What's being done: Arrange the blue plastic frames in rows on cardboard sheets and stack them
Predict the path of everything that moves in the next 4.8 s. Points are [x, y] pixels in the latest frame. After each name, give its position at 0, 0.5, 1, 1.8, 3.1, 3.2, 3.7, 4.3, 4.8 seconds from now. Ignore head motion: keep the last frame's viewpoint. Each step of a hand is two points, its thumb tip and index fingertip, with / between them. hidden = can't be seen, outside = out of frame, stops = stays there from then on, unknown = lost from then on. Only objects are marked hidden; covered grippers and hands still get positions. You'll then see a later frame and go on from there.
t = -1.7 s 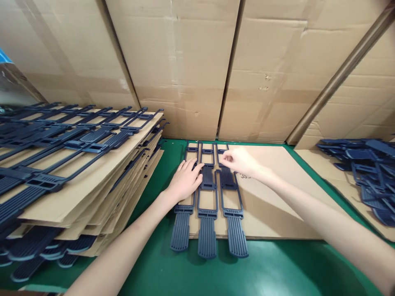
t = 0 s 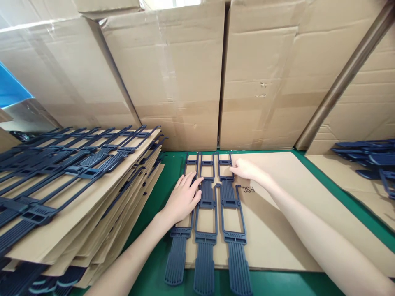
long blue plastic frame: [235, 237] [235, 237] [236, 238] [235, 236] [233, 226] stops
left hand: [199, 191]/[203, 181] [200, 191]/[203, 180] [200, 191]/[204, 180] [198, 190]/[203, 179] [231, 190]/[231, 174] [230, 189]/[231, 174] [230, 188]/[231, 173] [228, 185]/[231, 171] [227, 184]/[231, 170]
right hand: [232, 169]/[237, 174] [233, 169]/[239, 176] [237, 190]/[247, 191] [235, 187]/[244, 188] [234, 146]/[238, 154] [242, 141]/[245, 150] [372, 175]/outside outside outside

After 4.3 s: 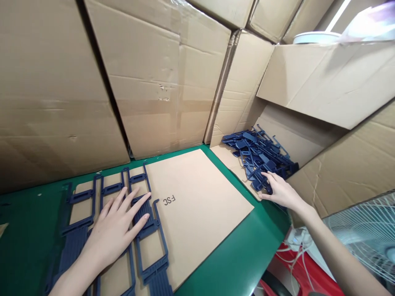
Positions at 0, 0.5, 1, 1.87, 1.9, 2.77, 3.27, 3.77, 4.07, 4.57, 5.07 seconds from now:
bunch of blue plastic frames: hidden [266, 172] [247, 172] [258, 173] [259, 172] [249, 172] [246, 157] [219, 148] [200, 142] [176, 155] [181, 153]
left hand: [147, 215]/[149, 194] [146, 214]/[149, 193] [147, 214]/[149, 193] [146, 214]/[148, 193] [146, 214]/[148, 193] [146, 214]/[148, 193] [146, 214]/[148, 194] [147, 215]/[149, 196] [146, 215]/[148, 196] [147, 219]/[149, 198] [148, 231]/[151, 208]
right hand: [260, 192]/[262, 173] [270, 189]/[263, 180] [248, 176]/[245, 170] [253, 179]/[258, 169] [254, 177]/[259, 167] [255, 176]/[250, 164] [235, 156]/[247, 148] unknown

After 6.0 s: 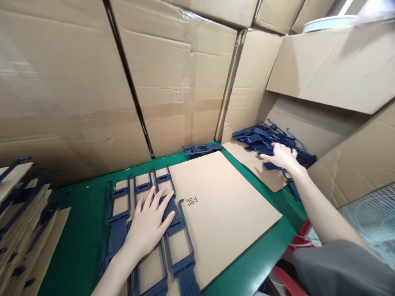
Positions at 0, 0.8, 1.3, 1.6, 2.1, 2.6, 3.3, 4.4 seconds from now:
long blue plastic frame: hidden [289, 175] [295, 170] [292, 163] [290, 149] [288, 149] [289, 159] [214, 145]
right hand: [259, 154]/[270, 145] [278, 170]/[280, 157] [298, 167]/[295, 162] [291, 164]/[288, 161] [306, 135]/[298, 129] [284, 154]/[284, 147] [284, 166]/[289, 156] [217, 142]/[214, 136]

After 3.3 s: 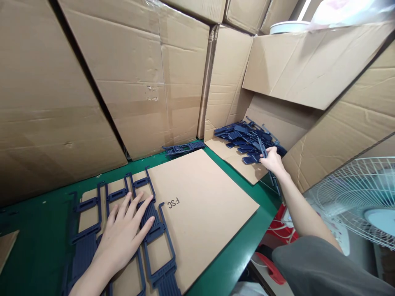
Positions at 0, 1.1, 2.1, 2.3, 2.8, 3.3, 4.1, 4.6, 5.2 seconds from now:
long blue plastic frame: [265, 154] [196, 144] stops
short blue plastic frame: hidden hidden [239, 133] [239, 133] [238, 131] [237, 118] [239, 118] [242, 111] [216, 119]
long blue plastic frame: hidden hidden [232, 130] [232, 130] [232, 129] [231, 118] [234, 115] [238, 107] [211, 114]
right hand: [260, 161]/[264, 151] [198, 142]/[195, 136] [233, 140]/[223, 132] [234, 139]/[224, 135] [233, 135]/[226, 133] [231, 121]/[225, 119] [226, 123]/[230, 121] [231, 111]/[232, 108] [208, 124]/[204, 118]

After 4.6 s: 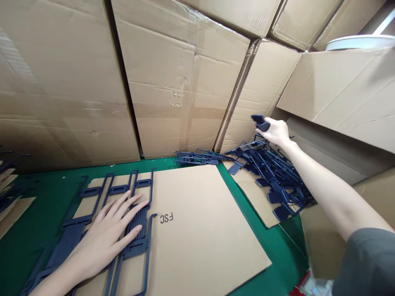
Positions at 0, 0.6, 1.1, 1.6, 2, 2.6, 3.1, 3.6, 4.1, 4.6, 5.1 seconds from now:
short blue plastic frame: [272, 131] [238, 135] [194, 152] [206, 160] [192, 214] [210, 187] [214, 174] [201, 181] [176, 203] [165, 204] [166, 203]
long blue plastic frame: [268, 126] [233, 129] [188, 157] [158, 164] stops
left hand: [138, 227]/[148, 202] [138, 228]/[148, 203] [138, 231]/[147, 207] [139, 235]/[146, 211] [138, 236]/[146, 210] [139, 233]/[147, 209] [139, 232]/[147, 208] unknown
right hand: [258, 129]/[261, 125] [228, 138]/[225, 131] [184, 157]/[182, 152] [179, 152]/[181, 141] [168, 199]/[172, 187] [211, 172]/[212, 172] [223, 172]/[226, 172] [201, 183]/[222, 181] [173, 218]/[172, 214] [166, 244]/[163, 222] [166, 223]/[162, 210]

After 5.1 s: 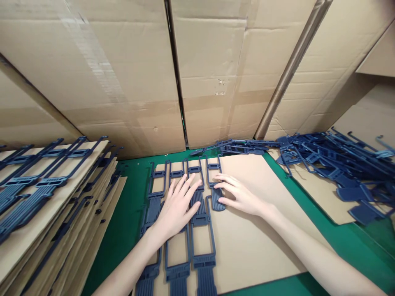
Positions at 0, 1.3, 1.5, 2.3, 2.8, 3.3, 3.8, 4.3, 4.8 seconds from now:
long blue plastic frame: [211, 149] [211, 149] [211, 149] [211, 149] [211, 149] [211, 149] [211, 149] [209, 147] [196, 191]
left hand: [197, 201]/[202, 182] [160, 182]/[173, 178] [154, 177]/[171, 195] [151, 194]/[146, 196] [158, 197]/[157, 197] [196, 210]/[206, 202] [181, 210]/[195, 217] [182, 220]/[194, 228] [201, 200]/[206, 196]
right hand: [220, 201]/[215, 190] [221, 201]/[213, 193] [222, 201]/[214, 193] [221, 201]/[214, 193] [221, 200]/[214, 193] [221, 197]/[213, 192] [219, 168]/[214, 165] [213, 142]/[213, 144] [205, 174]/[202, 176]

